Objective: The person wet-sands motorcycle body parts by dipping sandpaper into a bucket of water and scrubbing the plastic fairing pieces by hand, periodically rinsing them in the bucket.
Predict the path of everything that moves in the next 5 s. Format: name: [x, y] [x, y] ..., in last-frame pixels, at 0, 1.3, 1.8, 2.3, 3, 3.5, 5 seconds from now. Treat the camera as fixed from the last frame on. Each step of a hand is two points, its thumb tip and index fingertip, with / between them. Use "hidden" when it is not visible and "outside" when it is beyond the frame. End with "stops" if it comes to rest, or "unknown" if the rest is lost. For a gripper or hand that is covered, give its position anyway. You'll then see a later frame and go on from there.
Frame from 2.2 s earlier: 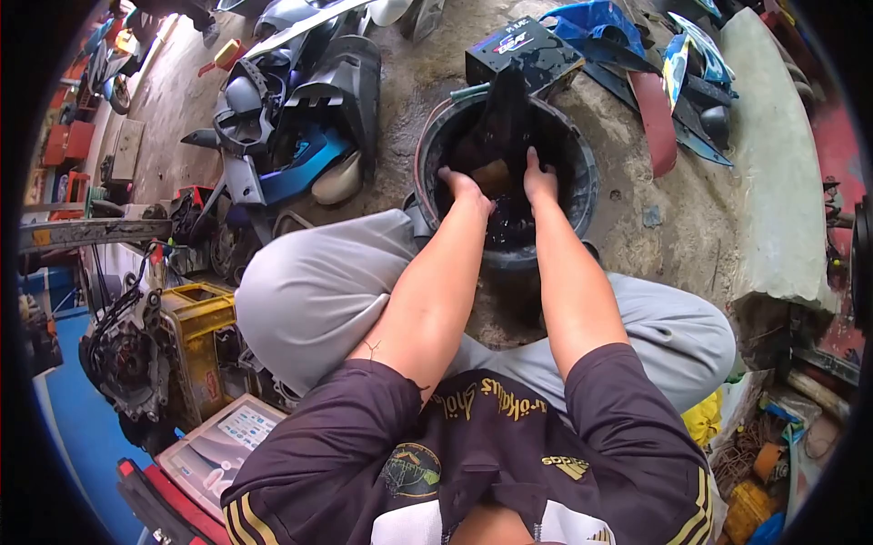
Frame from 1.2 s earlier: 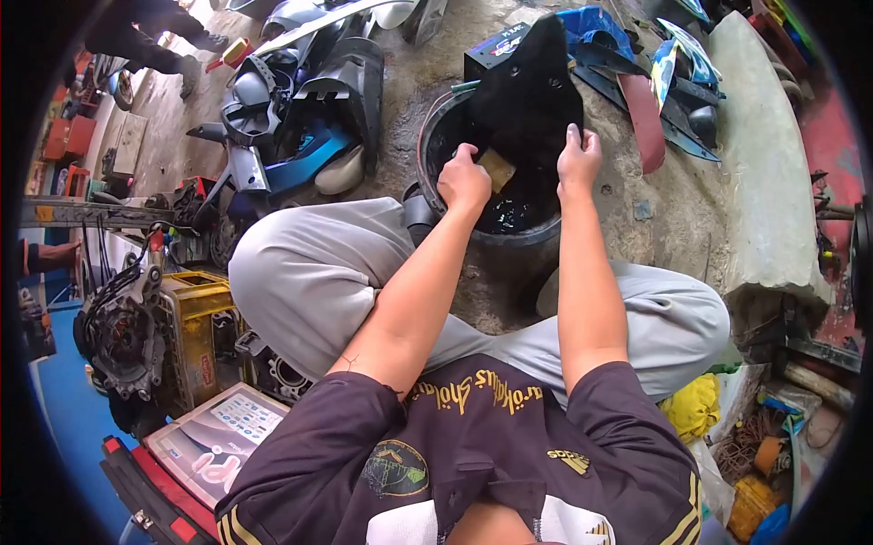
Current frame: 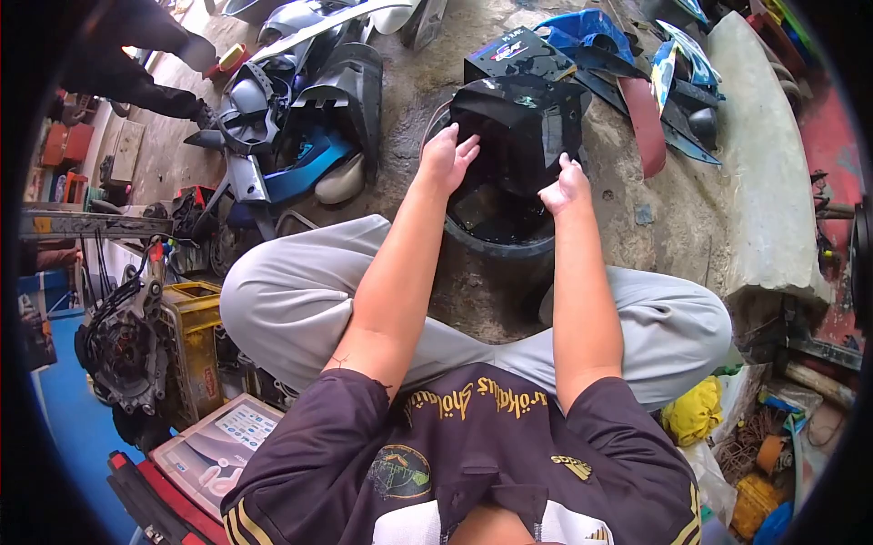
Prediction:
black plastic fairing piece: [521, 129] [495, 95] [502, 105] [500, 113] [510, 119] stops
left hand: [455, 123]/[462, 123] [477, 51]/[459, 51] [475, 92]/[444, 64] [477, 121]/[453, 72] [472, 122]/[480, 89] [479, 139]/[484, 91] [480, 136]/[481, 81]
right hand: [562, 148]/[555, 143] [557, 148]/[546, 143] [523, 161]/[519, 160] [523, 131]/[523, 130] [538, 136]/[533, 139] [553, 134]/[538, 131] [516, 197]/[524, 192]

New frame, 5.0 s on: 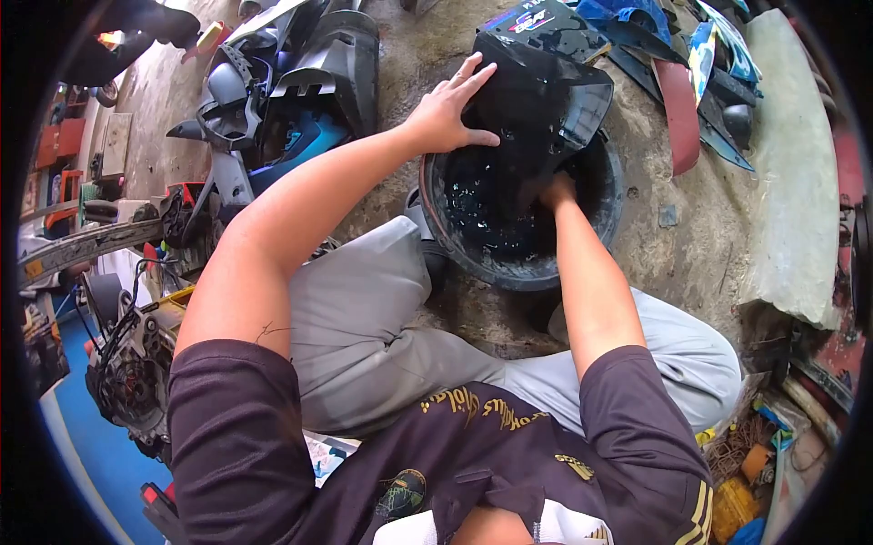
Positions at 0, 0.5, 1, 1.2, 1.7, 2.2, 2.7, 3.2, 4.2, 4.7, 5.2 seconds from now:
black plastic fairing piece: [539, 116] [542, 111] [534, 130] [531, 128] [533, 120] [537, 117] [549, 115] [546, 125] [522, 120] [517, 130] [524, 125]
left hand: [495, 141]/[499, 70] [494, 146]/[494, 72] [491, 150]/[482, 71] [493, 115]/[465, 63] [472, 66]/[476, 53] [474, 76]/[463, 56] [497, 79]/[467, 56] [489, 84]/[470, 76] [472, 69]/[434, 79] [481, 87]/[446, 45] [489, 114]/[477, 50]
right hand: [532, 189]/[542, 183] [581, 148]/[576, 145] [580, 154]/[576, 149] [579, 155]/[571, 147] [575, 156]/[569, 148] [578, 155]/[578, 150] [589, 159]/[592, 154] [583, 158]/[584, 157] [567, 151]/[555, 160] [571, 144]/[557, 148] [562, 143]/[554, 142]

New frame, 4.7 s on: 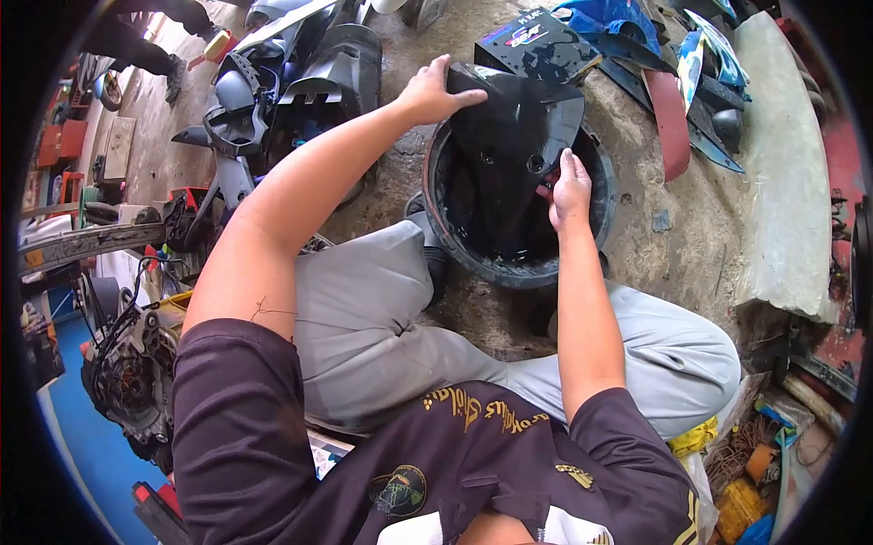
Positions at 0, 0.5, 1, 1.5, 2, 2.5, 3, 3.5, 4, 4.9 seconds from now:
reddish-brown sandpaper piece: hidden hidden hidden hidden hidden hidden [555, 206] [562, 203] [511, 167] [513, 172]
left hand: [481, 96]/[447, 57] [488, 121]/[477, 62] [488, 108]/[492, 71] [497, 119]/[485, 71] [490, 111]/[492, 70] [490, 115]/[493, 73] [492, 117]/[493, 74] [495, 131]/[485, 72] [498, 139]/[483, 74] [497, 107]/[480, 73]
right hand: [565, 149]/[552, 153] [557, 148]/[549, 148] [564, 147]/[549, 152] [578, 142]/[552, 145] [505, 179]/[502, 170] [507, 210]/[502, 201] [553, 214]/[552, 194] [570, 194]/[563, 186] [497, 169]/[505, 158] [493, 172]/[513, 175]

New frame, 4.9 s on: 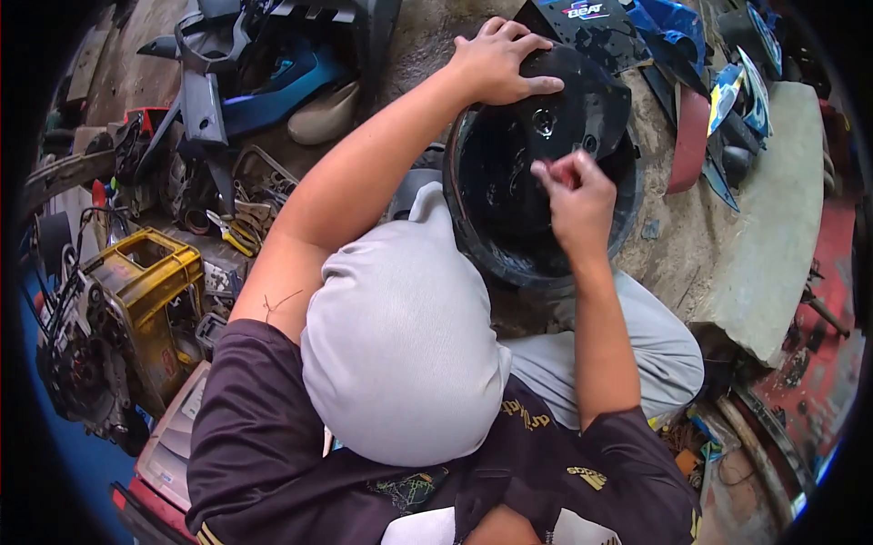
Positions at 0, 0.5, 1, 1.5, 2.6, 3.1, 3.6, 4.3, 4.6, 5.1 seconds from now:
reddish-brown sandpaper piece: [562, 172] [561, 135] [559, 170] [559, 123] [566, 122] [561, 183] [557, 163] [557, 180] [565, 181] [581, 119]
right hand: [538, 163]/[561, 175] [544, 137]/[614, 105] [534, 164]/[632, 149] [535, 122]/[634, 107] [540, 124]/[629, 106] [539, 178]/[628, 158] [541, 158]/[627, 137] [538, 171]/[624, 148] [547, 166]/[630, 148] [563, 115]/[638, 106]

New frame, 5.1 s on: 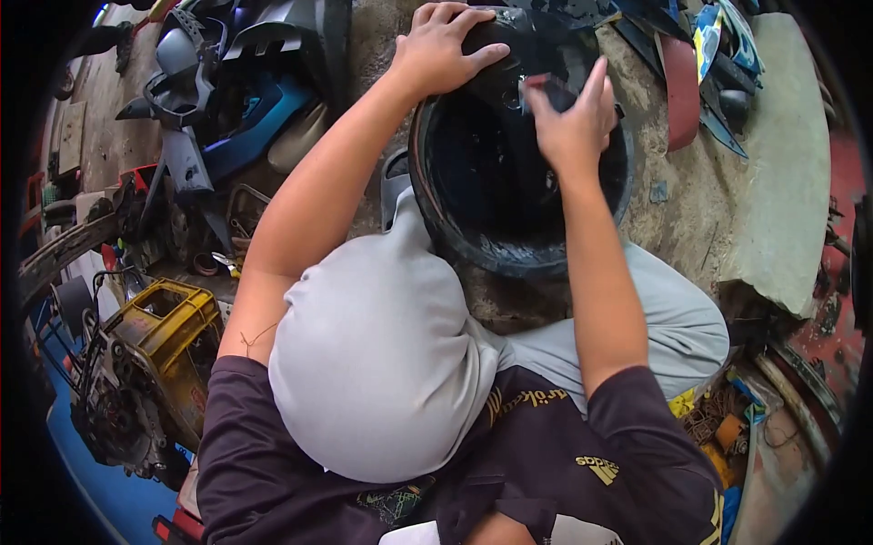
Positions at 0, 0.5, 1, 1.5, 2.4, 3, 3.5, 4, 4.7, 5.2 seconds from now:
reddish-brown sandpaper piece: [546, 90] [549, 42] [548, 46] [540, 121] [555, 172] [536, 149] [552, 154] [561, 190] [547, 177] [554, 159]
right hand: [524, 90]/[605, 61] [531, 50]/[608, 25] [532, 52]/[601, 23] [514, 128]/[589, 78] [528, 170]/[602, 119] [518, 147]/[586, 92] [535, 152]/[586, 102] [544, 194]/[572, 154] [530, 173]/[559, 151] [537, 159]/[564, 142]

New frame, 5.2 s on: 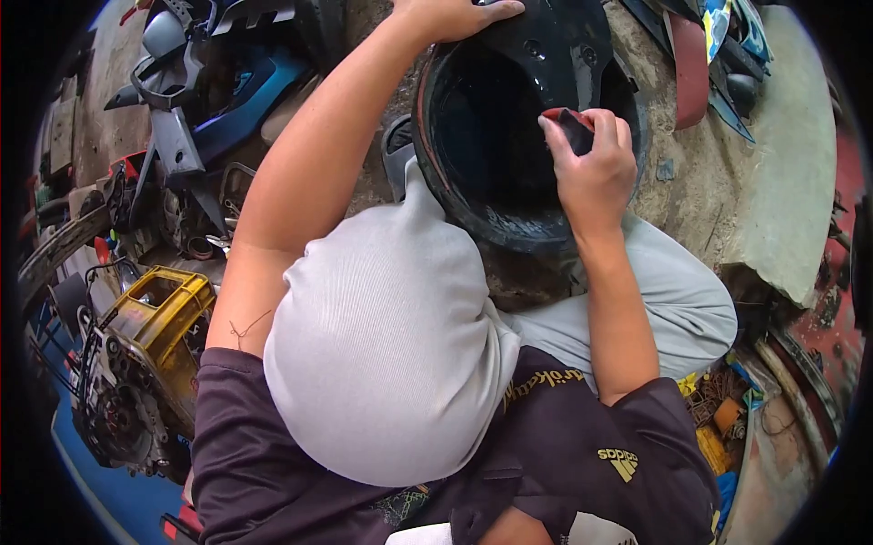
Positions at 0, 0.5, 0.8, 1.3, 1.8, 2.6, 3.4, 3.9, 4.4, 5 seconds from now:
black plastic fairing piece: [560, 56] [560, 50] [559, 40] [551, 43] [558, 45] [552, 48] [546, 79] [533, 65] [537, 53] [531, 53]
reddish-brown sandpaper piece: [569, 129] [572, 133] [573, 102] [571, 67] [579, 82] [574, 50] [601, 58] [577, 52] [515, 43] [506, 24]
right hand: [551, 129]/[580, 111] [554, 131]/[588, 121] [550, 101]/[600, 76] [548, 66]/[627, 33] [554, 81]/[644, 59] [548, 46]/[632, 22] [579, 47]/[623, 44] [559, 49]/[578, 23] [515, 63]/[510, 32] [509, 43]/[507, 8]

